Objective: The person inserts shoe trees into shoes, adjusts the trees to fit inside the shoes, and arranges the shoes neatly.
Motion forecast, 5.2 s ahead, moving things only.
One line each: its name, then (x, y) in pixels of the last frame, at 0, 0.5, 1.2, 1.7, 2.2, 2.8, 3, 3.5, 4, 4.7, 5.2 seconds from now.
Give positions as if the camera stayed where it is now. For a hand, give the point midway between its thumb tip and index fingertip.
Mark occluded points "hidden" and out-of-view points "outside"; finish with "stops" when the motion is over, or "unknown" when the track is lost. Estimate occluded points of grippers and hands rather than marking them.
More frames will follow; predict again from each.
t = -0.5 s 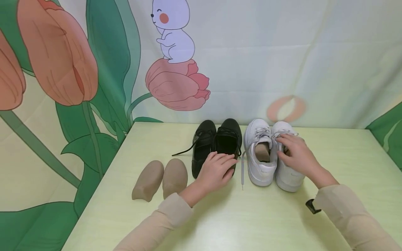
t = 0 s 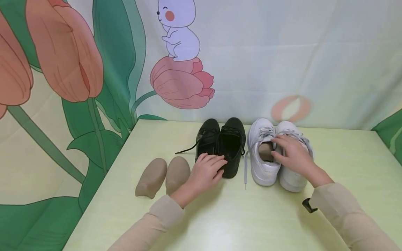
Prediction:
left hand: (218, 161) (211, 162) (199, 162) (192, 165) (188, 168) (185, 171) (183, 173) (180, 174) stops
right hand: (260, 143) (252, 142) (247, 142) (245, 141) (245, 141) (243, 142) (243, 142) (240, 142) (236, 142) (233, 143) (232, 143)

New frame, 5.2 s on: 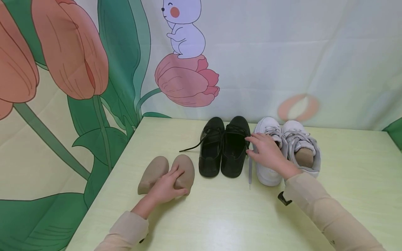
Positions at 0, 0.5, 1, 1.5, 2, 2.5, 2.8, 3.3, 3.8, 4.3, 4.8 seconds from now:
tan shoe tree: (183, 174) (183, 173) (184, 173) (184, 166) (184, 158) (192, 157) (195, 157) (205, 155) (214, 156) (223, 157) (225, 157)

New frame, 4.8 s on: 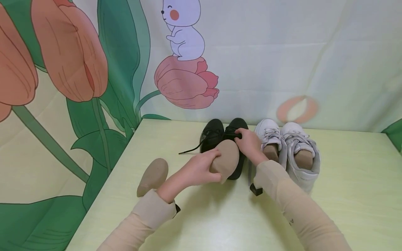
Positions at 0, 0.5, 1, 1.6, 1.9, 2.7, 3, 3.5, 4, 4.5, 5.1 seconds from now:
tan shoe tree: (225, 160) (227, 159) (230, 157) (233, 155) (234, 154) (234, 154) (234, 152) (235, 151) stops
left hand: (214, 159) (216, 157) (221, 153) (226, 151) (225, 149) (227, 151) (228, 147) (229, 145) (227, 143) stops

